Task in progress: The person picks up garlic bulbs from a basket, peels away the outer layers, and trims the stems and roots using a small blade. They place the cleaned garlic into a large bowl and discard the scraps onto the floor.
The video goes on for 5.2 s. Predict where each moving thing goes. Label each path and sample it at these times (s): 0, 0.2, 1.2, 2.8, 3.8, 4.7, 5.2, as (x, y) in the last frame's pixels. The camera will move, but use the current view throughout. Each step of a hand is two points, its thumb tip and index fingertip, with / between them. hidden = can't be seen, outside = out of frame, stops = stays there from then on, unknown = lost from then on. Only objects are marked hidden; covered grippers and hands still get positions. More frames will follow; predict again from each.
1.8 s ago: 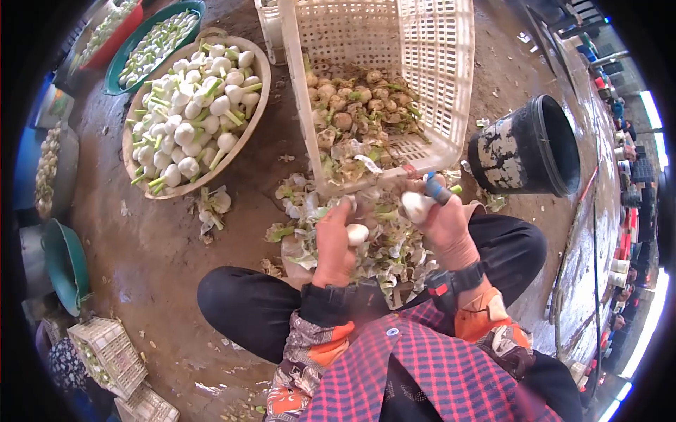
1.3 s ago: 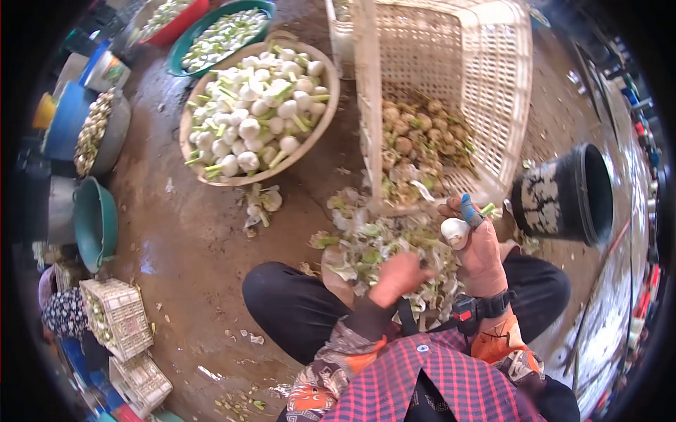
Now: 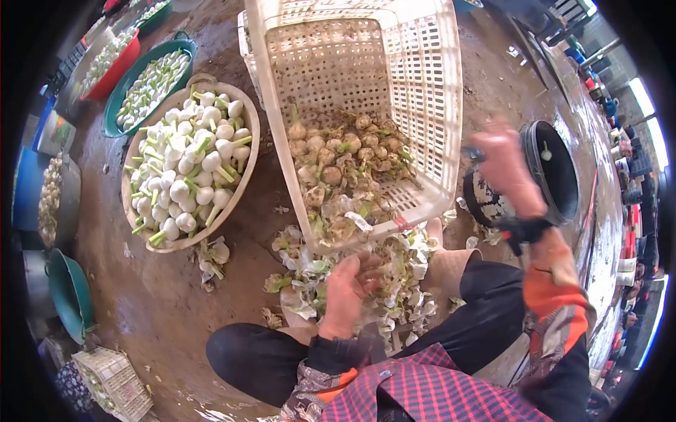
small blade with blue grip: (474, 154) (459, 171) (362, 265) (415, 316) (388, 275) (369, 242) (377, 275)
garlic bulb with green stem: hidden hidden (349, 273) (333, 282) (334, 272) (357, 283) (346, 297)
garlic bulb with green stem: hidden hidden hidden hidden hidden (350, 230) (356, 276)
left hand: (351, 258)/(367, 254) (345, 253)/(355, 251) (370, 274)/(340, 250) (295, 259)/(324, 240) (313, 264)/(327, 255) (344, 252)/(344, 236) (381, 289)/(348, 249)
right hand: (484, 155)/(470, 136) (405, 154)/(404, 149) (348, 259)/(357, 243) (422, 299)/(420, 273) (383, 272)/(376, 261) (359, 238)/(356, 213) (365, 268)/(366, 232)

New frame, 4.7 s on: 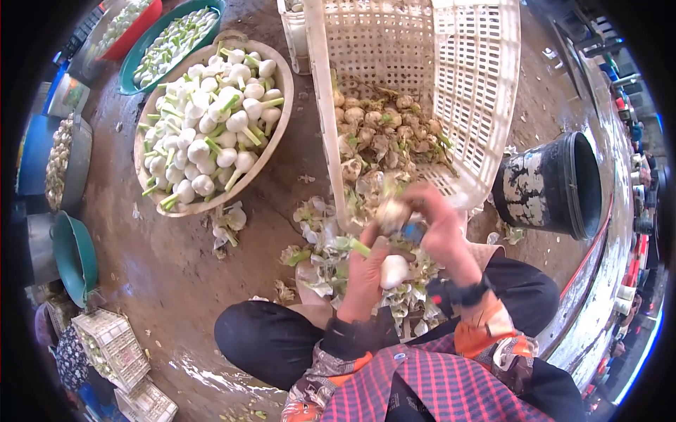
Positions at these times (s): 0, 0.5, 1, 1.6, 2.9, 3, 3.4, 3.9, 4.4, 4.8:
small blade with blue grip: (412, 230) (419, 268) (439, 269) (426, 273) (424, 286) (429, 277) (428, 281) (431, 218) (408, 197) (400, 162)
garlic bulb with green stem: (393, 271) (381, 286) (381, 284) (387, 302) (393, 312) (391, 304) (398, 304) (398, 314) (357, 251) (201, 130)
garlic bulb with green stem: (393, 214) (397, 266) (396, 255) (391, 265) (404, 276) (403, 270) (402, 269) (420, 286) (346, 216) (184, 124)
left hand: (385, 237)/(383, 219) (419, 281)/(391, 235) (414, 271)/(387, 233) (371, 261)/(403, 244) (411, 283)/(413, 262) (402, 273)/(408, 256) (402, 268)/(414, 257) (422, 291)/(412, 242) (323, 215)/(341, 200) (169, 128)/(180, 116)
right hand: (401, 224)/(402, 196) (409, 259)/(414, 220) (430, 258)/(424, 240) (409, 272)/(409, 258) (431, 282)/(414, 263) (441, 279)/(419, 261) (436, 284)/(422, 262) (444, 232)/(443, 225) (394, 204)/(384, 195) (393, 158)/(386, 161)

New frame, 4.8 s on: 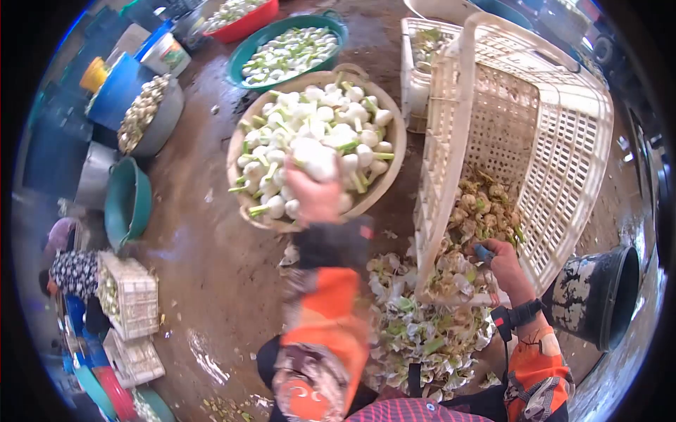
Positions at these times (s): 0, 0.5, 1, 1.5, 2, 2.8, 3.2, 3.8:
small blade with blue grip: (483, 253) (468, 194) (506, 225) (480, 335) (475, 349) (511, 324) (513, 336) (515, 357)
garlic bulb with green stem: hidden hidden (478, 215) (458, 335) (452, 349) (444, 348) (444, 342) (436, 332)
left hand: (291, 151)/(303, 143) (281, 97)/(301, 85) (488, 258)/(485, 224) (469, 344)/(468, 312) (437, 336)/(461, 333) (435, 325)/(460, 323) (452, 334)/(458, 315) (429, 315)/(447, 321)
right hand: (479, 248)/(471, 248) (471, 193)/(466, 178) (502, 228)/(498, 212) (477, 326)/(477, 306) (471, 350)/(478, 328) (511, 319)/(507, 307) (462, 362)/(465, 343) (518, 349)/(511, 338)

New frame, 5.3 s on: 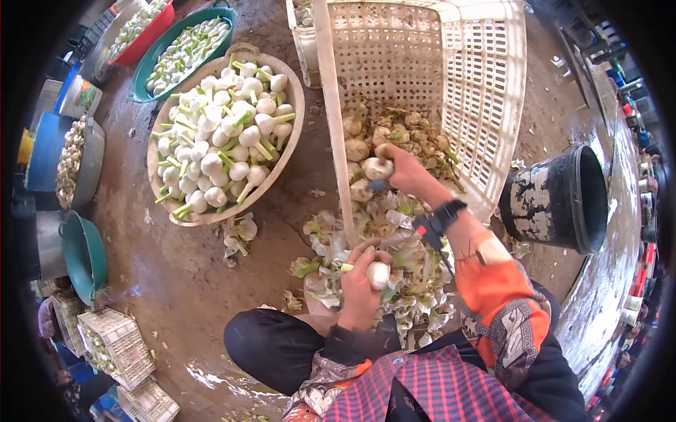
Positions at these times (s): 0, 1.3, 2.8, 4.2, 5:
small blade with blue grip: (379, 185) (425, 279) (473, 216) (401, 174) (421, 252)
garlic bulb with green stem: (377, 275) (388, 301) (402, 324) (334, 244) (393, 262)
garlic bulb with green stem: (377, 168) (401, 282) (413, 295) (316, 210) hidden
left hand: (367, 251)/(375, 242) (416, 291)/(399, 257) (409, 291)/(420, 284) (301, 217)/(318, 201) (395, 234)/(383, 212)
right hand: (385, 178)/(383, 163) (419, 273)/(416, 242) (468, 227)/(460, 219) (399, 173)/(390, 162) (410, 238)/(406, 197)

